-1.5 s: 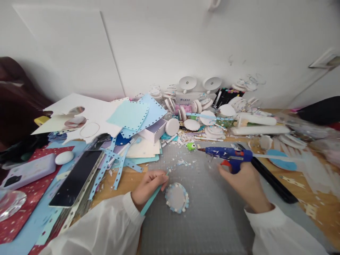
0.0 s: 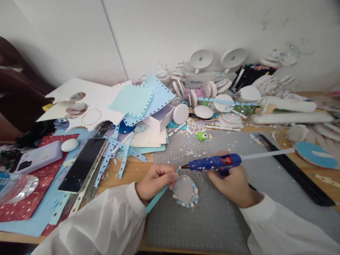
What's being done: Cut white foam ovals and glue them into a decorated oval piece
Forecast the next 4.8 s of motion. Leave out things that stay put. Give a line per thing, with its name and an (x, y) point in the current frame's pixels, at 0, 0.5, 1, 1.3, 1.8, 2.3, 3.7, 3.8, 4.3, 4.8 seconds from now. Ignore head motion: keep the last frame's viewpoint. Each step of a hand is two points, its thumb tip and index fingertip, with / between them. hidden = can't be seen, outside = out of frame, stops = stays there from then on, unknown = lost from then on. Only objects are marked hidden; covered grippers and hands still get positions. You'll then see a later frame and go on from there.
blue hot glue gun: (218, 162) (270, 155) (265, 155) stops
teal tweezers: (161, 192) (167, 197) (169, 196) (167, 195) (183, 192) (223, 166) (210, 178) (210, 178) (208, 179) (207, 179)
tiny white paper flower: (180, 167) (178, 168) (175, 166) (179, 166) (186, 167) (193, 167) (182, 184) (182, 184) (181, 186) (180, 186)
left hand: (181, 173)/(169, 191) (179, 174)/(179, 191) (176, 171)/(181, 186) (174, 168)/(176, 182) (176, 165)/(169, 183) (194, 207)/(189, 178) (190, 194)/(187, 174) stops
right hand: (211, 168)/(212, 163) (254, 158)/(264, 166) unknown

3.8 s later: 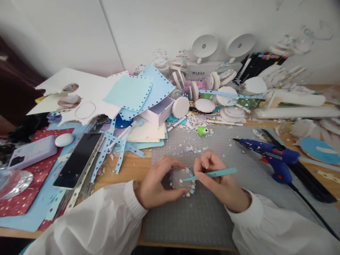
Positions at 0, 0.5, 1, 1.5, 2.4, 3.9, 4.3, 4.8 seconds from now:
left hand: (189, 191)/(187, 170) (189, 194)/(188, 170) (188, 192)/(188, 171) (189, 192)/(189, 171) (191, 198)/(189, 168) (191, 197)/(194, 167) stops

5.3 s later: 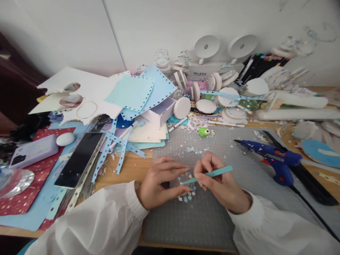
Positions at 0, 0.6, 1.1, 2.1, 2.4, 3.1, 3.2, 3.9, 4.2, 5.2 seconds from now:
teal tweezers: (208, 176) (207, 174) (208, 171) (219, 162) (218, 164) (215, 167) (216, 166) (207, 198) (207, 199) (240, 159)
decorated white foam oval: (183, 186) (182, 185) (180, 183) (184, 177) (184, 175) (182, 185) (181, 185) (177, 183) (177, 184) (179, 181)
tiny white paper flower: (181, 183) (182, 183) (180, 180) (183, 176) (184, 172) (179, 184) (178, 184) (175, 186) (173, 189) (173, 184)
left hand: (191, 195)/(194, 171) (190, 192)/(193, 171) (188, 187)/(193, 171) (188, 190)/(192, 161) (187, 191)/(191, 159) (193, 217)/(195, 164) (192, 211)/(195, 167) (188, 198)/(189, 172) (189, 199)/(189, 172) (191, 202)/(189, 164)
right hand: (197, 172)/(210, 174) (199, 170)/(210, 172) (197, 165)/(209, 171) (213, 154)/(222, 159) (214, 159)/(211, 156) (215, 165)/(208, 166) (215, 165)/(208, 166) (194, 200)/(187, 196) (192, 201)/(186, 198) (221, 160)/(223, 157)

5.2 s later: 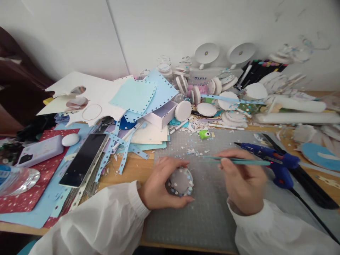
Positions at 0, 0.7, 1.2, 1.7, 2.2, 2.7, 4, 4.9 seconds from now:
teal tweezers: (239, 161) (226, 154) (210, 157) (218, 157) (224, 155) (223, 156) (224, 154) (208, 165)
tiny blue paper flower: hidden hidden hidden hidden hidden hidden (198, 152) (182, 166)
left hand: (192, 203)/(190, 165) (174, 165)/(180, 168) (162, 152)/(153, 171) (162, 152)/(152, 173) (162, 152)/(152, 172) (162, 152)/(153, 172) (162, 153)/(154, 172) (183, 167)/(181, 174)
right hand: (221, 161)/(223, 159) (214, 149)/(220, 152) (200, 156)/(204, 159) (207, 154)/(212, 158) (212, 153)/(218, 159) (211, 153)/(218, 159) (212, 151)/(220, 156) (203, 164)/(212, 169)

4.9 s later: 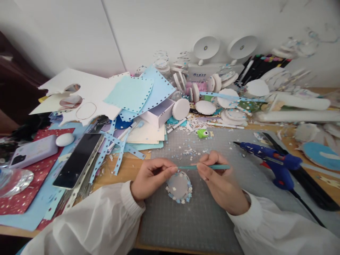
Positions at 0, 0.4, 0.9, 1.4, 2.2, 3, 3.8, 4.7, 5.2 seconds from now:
blue hot glue gun: (271, 156) (271, 156) (271, 156) (271, 156) (273, 156) (227, 151) (224, 163) (223, 165) (280, 157)
teal tweezers: (205, 167) (209, 164) (221, 162) (237, 247) (146, 253) (160, 197) (162, 202) stops
tiny blue paper flower: (178, 168) (183, 164) (192, 159) (206, 194) (152, 190) (175, 166) (178, 172) (177, 173) (175, 170)
left hand: (179, 169)/(177, 175) (176, 166)/(176, 170) (170, 157)/(170, 154) (184, 193)/(190, 207) (156, 210)/(151, 235) (177, 177)/(167, 191) (180, 184)/(170, 201) (180, 185)/(171, 200) (177, 183)/(170, 198)
right hand: (199, 165)/(208, 170) (206, 160)/(215, 165) (218, 158)/(228, 164) (226, 249)/outside (269, 177)/(290, 168) (216, 158)/(221, 165) (208, 165)/(213, 166) (209, 165)/(213, 164) (266, 163)/(277, 169)

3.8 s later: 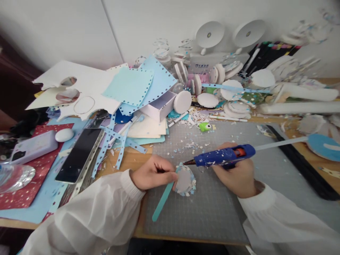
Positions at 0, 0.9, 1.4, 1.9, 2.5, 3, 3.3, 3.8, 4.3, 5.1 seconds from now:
blue hot glue gun: (227, 156) (225, 157) (289, 150) (280, 150) stops
teal tweezers: (165, 195) (165, 195) (165, 195) (165, 191) (170, 190) (219, 151) (207, 166) (207, 165) stops
tiny blue paper flower: (181, 165) (180, 166) (178, 163) (173, 157) (182, 159) (189, 160) (182, 184) (183, 183) (183, 183) (183, 179)
left hand: (183, 176)/(173, 193) (183, 178)/(173, 193) (180, 176)/(173, 190) (175, 167)/(173, 181) (172, 160)/(156, 173) (174, 177)/(179, 168) (175, 186)/(185, 167) (175, 184)/(186, 171) (178, 183)/(186, 168) (178, 180)/(185, 166)
right hand: (211, 158)/(215, 159) (212, 158)/(216, 157) (269, 155)/(280, 161) (274, 195)/(275, 183) (168, 181)/(164, 182) (212, 150)/(219, 152) (199, 167)/(206, 169) (198, 167)/(206, 168) (198, 167)/(205, 168) (201, 163)/(206, 163)

